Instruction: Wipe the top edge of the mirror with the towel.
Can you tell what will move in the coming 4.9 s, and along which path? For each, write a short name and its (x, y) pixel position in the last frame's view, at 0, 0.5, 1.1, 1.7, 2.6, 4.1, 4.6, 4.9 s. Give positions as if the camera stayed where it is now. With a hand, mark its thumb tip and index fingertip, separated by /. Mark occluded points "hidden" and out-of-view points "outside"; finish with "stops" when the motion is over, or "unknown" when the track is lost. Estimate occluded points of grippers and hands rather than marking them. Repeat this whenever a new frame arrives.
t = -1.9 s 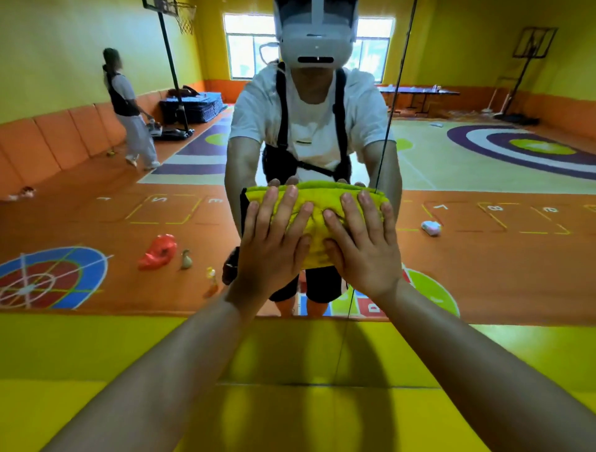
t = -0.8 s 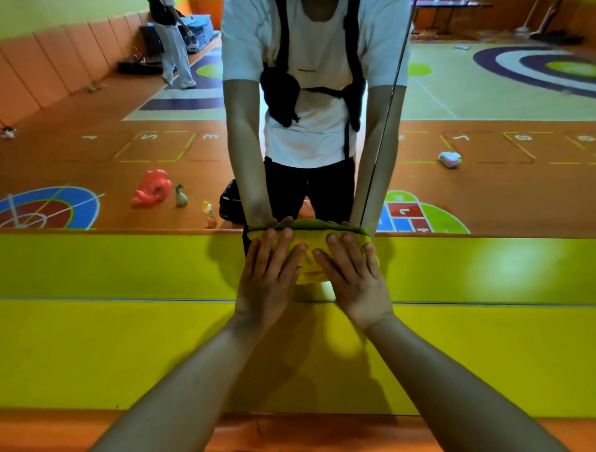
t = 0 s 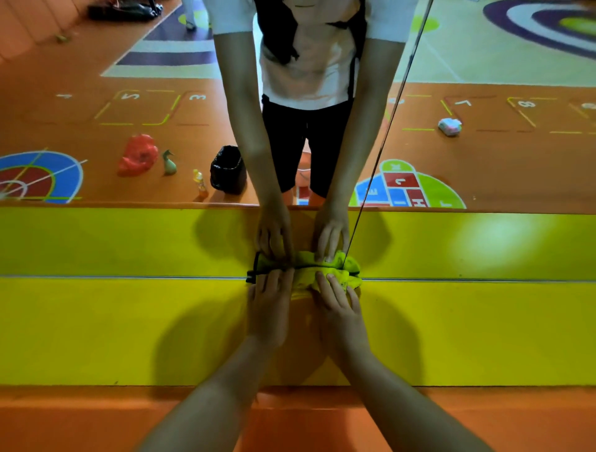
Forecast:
yellow towel with black trim: (306, 281) (326, 290) hidden hidden hidden hidden outside (570, 7)
left hand: (285, 300)/(288, 276) (298, 297)/(311, 275) unknown
right hand: (319, 315)/(316, 292) (343, 313)/(343, 306) unknown

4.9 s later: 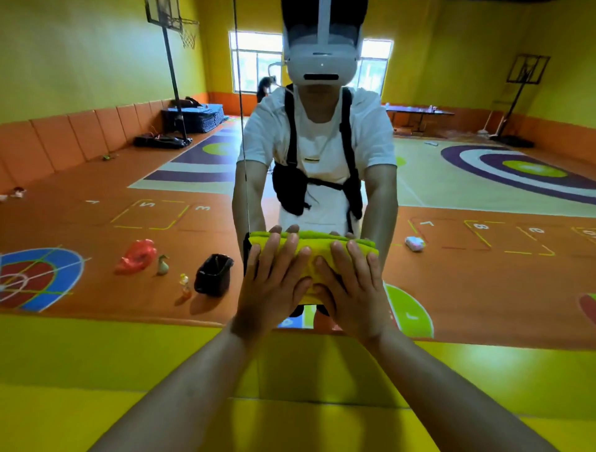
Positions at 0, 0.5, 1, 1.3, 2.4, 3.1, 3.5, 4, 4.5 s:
yellow towel with black trim: (313, 268) (303, 335) (297, 388) (298, 405) (360, 253) outside outside outside outside
left hand: (310, 277)/(305, 244) (302, 348)/(296, 323) (287, 407)/(290, 380) (290, 430)/(290, 401) (327, 233)/(336, 209) outside outside outside outside
right hand: (316, 283)/(320, 254) (313, 350)/(306, 332) (305, 409)/(300, 384) (300, 432)/(300, 405) (414, 254)/(402, 226) outside outside outside outside

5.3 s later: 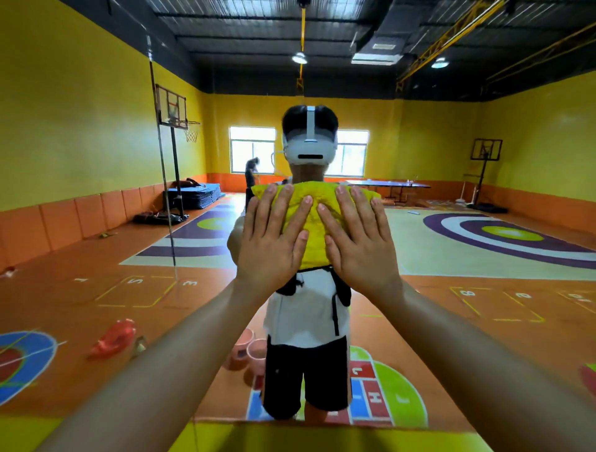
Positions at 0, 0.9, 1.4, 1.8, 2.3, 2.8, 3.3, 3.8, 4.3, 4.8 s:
yellow towel with black trim: (315, 226) (302, 388) (300, 450) outside outside outside outside (397, 325) (457, 80) (455, 37)
left hand: (303, 230)/(304, 199) (298, 401)/(296, 373) outside/(292, 443) outside outside outside outside (369, 304)/(374, 285) (422, 70)/(445, 26) (452, 22)/outside
right hand: (331, 234)/(327, 203) (317, 401)/(308, 379) outside/(307, 448) outside outside outside outside (437, 315)/(424, 296) (504, 53)/(494, 34) (468, 38)/outside

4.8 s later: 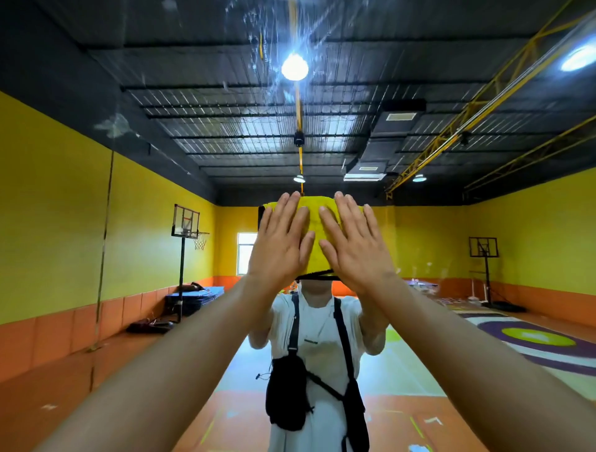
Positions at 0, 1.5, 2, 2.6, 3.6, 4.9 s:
yellow towel with black trim: (317, 237) (314, 393) outside outside outside outside
left hand: (309, 231)/(304, 205) (305, 393)/(305, 361) outside outside outside outside
right hand: (326, 237)/(330, 206) (326, 398)/(326, 365) outside outside outside outside

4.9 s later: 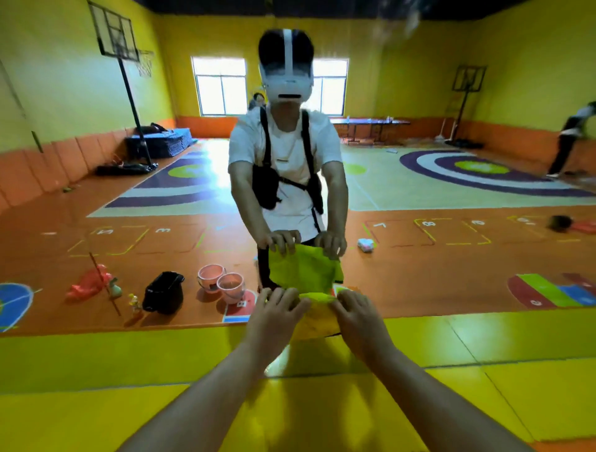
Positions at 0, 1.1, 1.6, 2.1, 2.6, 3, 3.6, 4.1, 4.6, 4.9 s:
yellow towel with black trim: (316, 315) outside outside outside (387, 2) (378, 77) (364, 175) (354, 247) (345, 306) (341, 337)
left hand: (291, 312)/(302, 303) outside outside outside (375, 1)/outside (367, 79)/(373, 38) (357, 180)/(361, 153) (348, 258)/(351, 235) (336, 318)/(336, 295) (330, 353)/(331, 329)
right hand: (336, 316)/(334, 309) outside outside outside (398, 9)/outside (388, 82)/(396, 42) (372, 184)/(378, 156) (363, 259)/(363, 240) (357, 318)/(352, 301) (354, 353)/(348, 334)

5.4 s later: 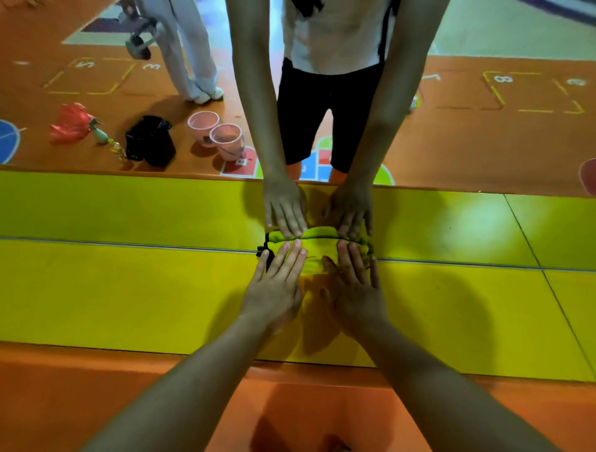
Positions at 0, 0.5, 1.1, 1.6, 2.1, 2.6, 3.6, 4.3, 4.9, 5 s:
yellow towel with black trim: (317, 255) (320, 261) (460, 60) hidden hidden hidden hidden hidden outside outside
left hand: (298, 284)/(300, 249) (296, 266)/(301, 251) outside unknown
right hand: (325, 286)/(329, 256) (339, 282)/(337, 270) outside unknown

